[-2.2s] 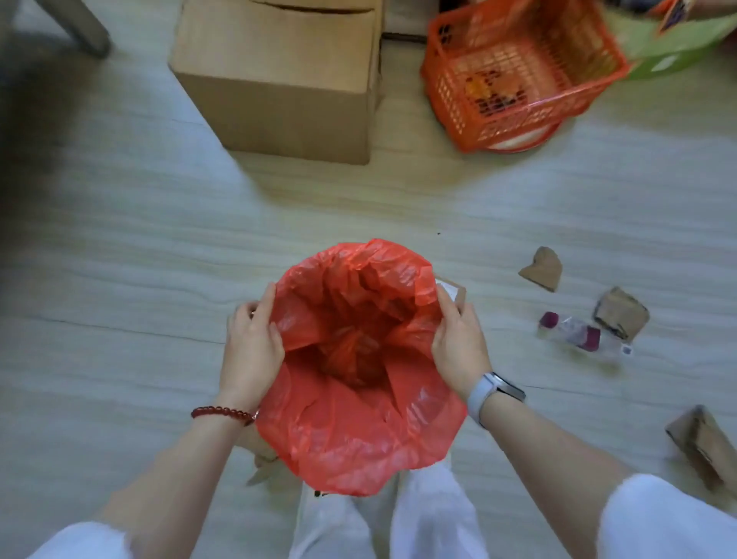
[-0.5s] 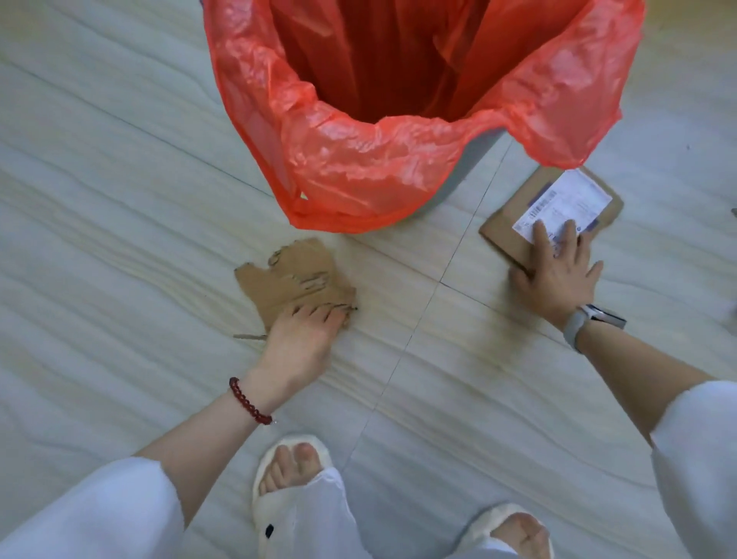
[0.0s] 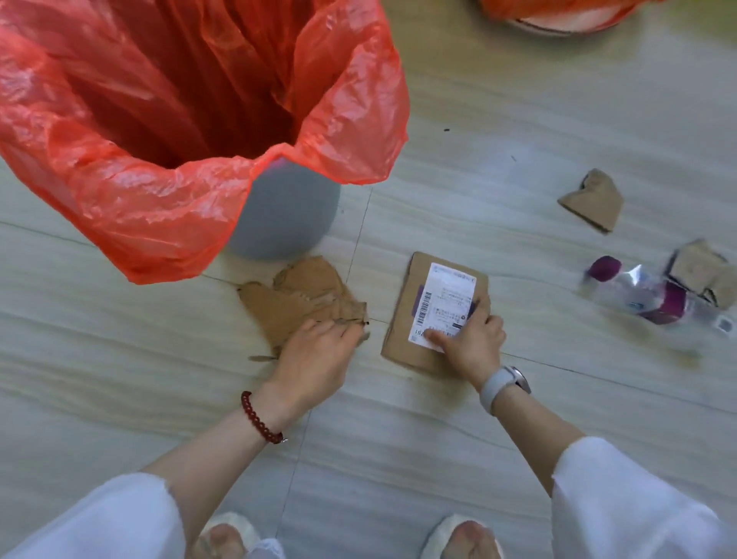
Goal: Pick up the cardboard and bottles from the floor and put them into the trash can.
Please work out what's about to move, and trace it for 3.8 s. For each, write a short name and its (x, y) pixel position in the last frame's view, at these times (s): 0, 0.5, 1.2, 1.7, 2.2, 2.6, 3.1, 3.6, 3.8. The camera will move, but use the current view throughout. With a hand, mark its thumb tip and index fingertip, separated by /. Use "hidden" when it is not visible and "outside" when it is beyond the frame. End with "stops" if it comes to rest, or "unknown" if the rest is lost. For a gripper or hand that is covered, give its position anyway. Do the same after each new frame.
ragged brown cardboard piece: (302, 304) (413, 244) (173, 53) hidden hidden hidden hidden hidden hidden
cardboard with white shipping label: (435, 311) (513, 212) outside (263, 112) stops
clear plastic bottle with purple cap: (659, 302) (659, 302) (659, 302) (659, 302) (659, 302) (651, 311) (630, 180) outside outside
crumpled corrugated cardboard piece: (705, 273) (705, 273) (705, 273) (705, 273) (705, 273) (698, 275) (697, 235) outside outside
left hand: (340, 346)/(352, 342) (426, 275)/(429, 251) outside (491, 50)/(515, 1) (637, 304)/(662, 260) (629, 312)/(640, 277) (610, 212)/(598, 162) outside outside
right hand: (425, 332)/(477, 299) (540, 199)/(542, 200) outside (598, 70)/(572, 55) outside (681, 294)/(735, 245) (719, 231)/(725, 230) outside outside

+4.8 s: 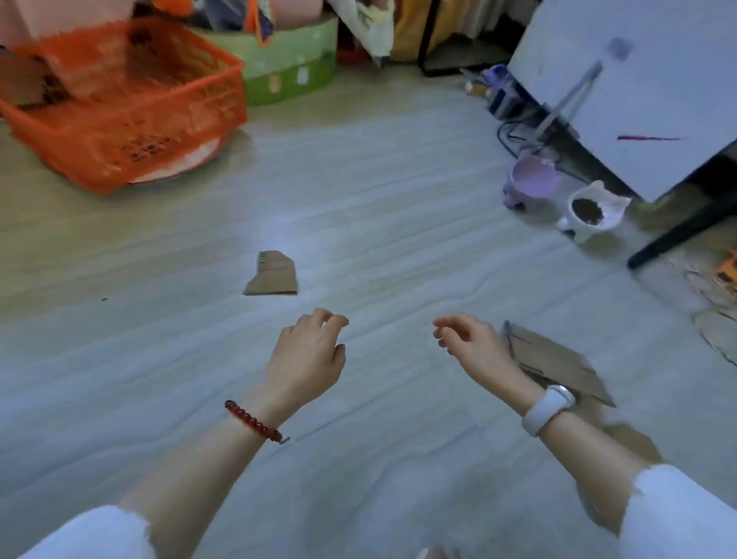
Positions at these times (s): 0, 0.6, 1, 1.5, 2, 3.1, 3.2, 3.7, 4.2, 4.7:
small heart-shaped cardboard scrap: (273, 274) (273, 274) (273, 274) (273, 274) (273, 274) (273, 274) (273, 274) (273, 274) (265, 274) (393, 377)
small flattened cardboard box: (558, 363) (584, 364) (556, 380) (467, 268) outside outside outside stops
rounded torn cardboard piece: (628, 449) (630, 466) (620, 457) (567, 296) (28, 146) outside stops
left hand: (348, 338)/(351, 313) (546, 369)/(531, 360) (523, 394)/(548, 331) (429, 257)/(421, 252) outside outside outside (131, 324)/(128, 297) (198, 402)/(172, 360) (296, 381)/(302, 356)
right hand: (450, 333)/(436, 327) (604, 472)/(670, 494) (599, 465)/(634, 476) (561, 319)/(559, 311) (123, 161)/(111, 149) outside outside (226, 280)/(245, 276) (273, 282)/(272, 260) (411, 385)/(409, 394)

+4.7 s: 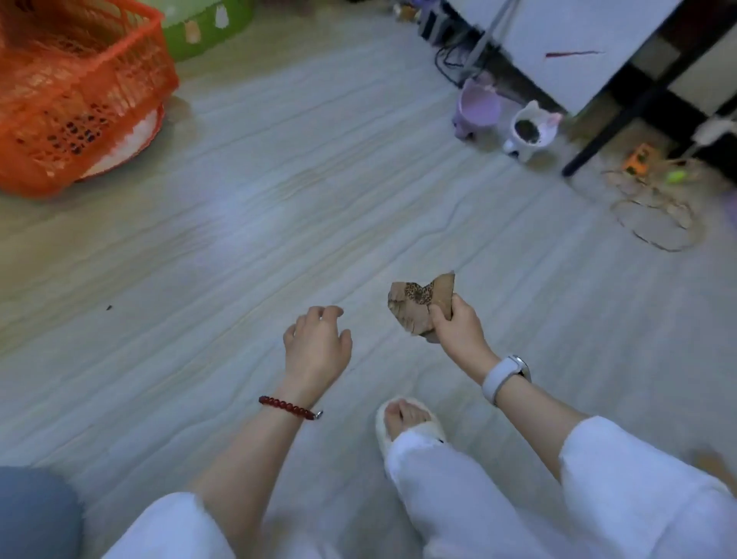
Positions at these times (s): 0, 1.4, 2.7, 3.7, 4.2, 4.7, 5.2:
small heart-shaped cardboard scrap: (419, 304) outside hidden outside outside outside outside
long printed cardboard strip: (714, 467) (712, 509) hidden outside outside outside outside
left hand: (346, 328)/(339, 308) (734, 519)/(730, 483) unknown
right hand: (437, 307)/(436, 314) outside unknown

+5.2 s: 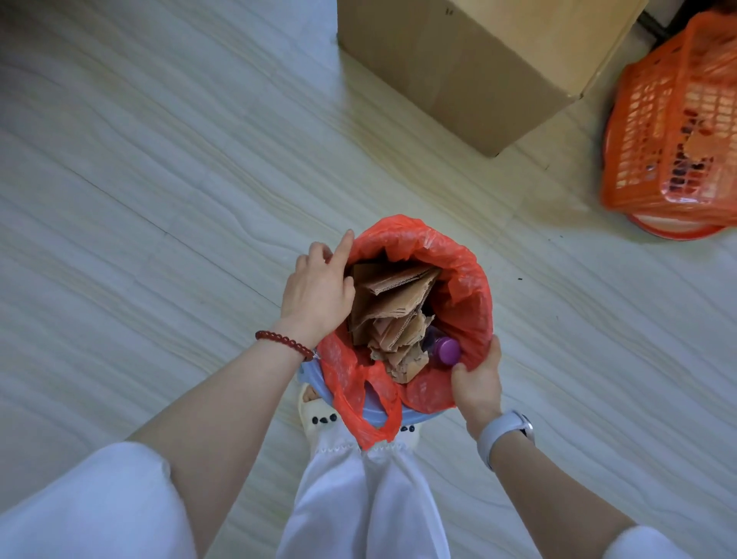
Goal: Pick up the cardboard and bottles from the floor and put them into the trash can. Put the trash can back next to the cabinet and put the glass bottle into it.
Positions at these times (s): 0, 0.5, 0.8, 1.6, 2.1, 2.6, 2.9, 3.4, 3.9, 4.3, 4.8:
blue trash can with red liner: (397, 323) (311, 409) outside outside outside outside outside outside outside stops
left hand: (349, 272)/(346, 225) (172, 430)/(171, 409) outside outside outside outside outside outside unknown
right hand: (463, 366)/(493, 332) (420, 363)/(401, 305) outside/(111, 505) outside outside outside outside outside unknown

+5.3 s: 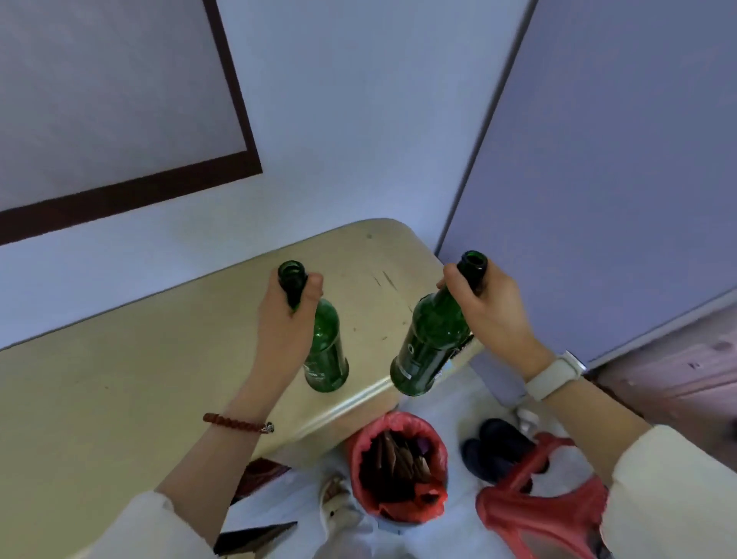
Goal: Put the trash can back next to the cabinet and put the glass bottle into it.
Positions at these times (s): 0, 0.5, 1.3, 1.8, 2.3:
green glass bottle: (319, 334) (417, 470) (398, 466) (402, 487) (392, 484)
green glass bottle: (435, 332) (491, 488) (425, 505) (428, 512) (418, 508)
left hand: (318, 276)/(317, 281) (424, 462)/(423, 450) (409, 472)/(406, 463) (408, 501)/(408, 487) (395, 488)/(394, 474)
right hand: (444, 266)/(452, 285) (495, 463)/(500, 470) (421, 501)/(426, 490) (427, 506)/(431, 493) (415, 500)/(418, 495)

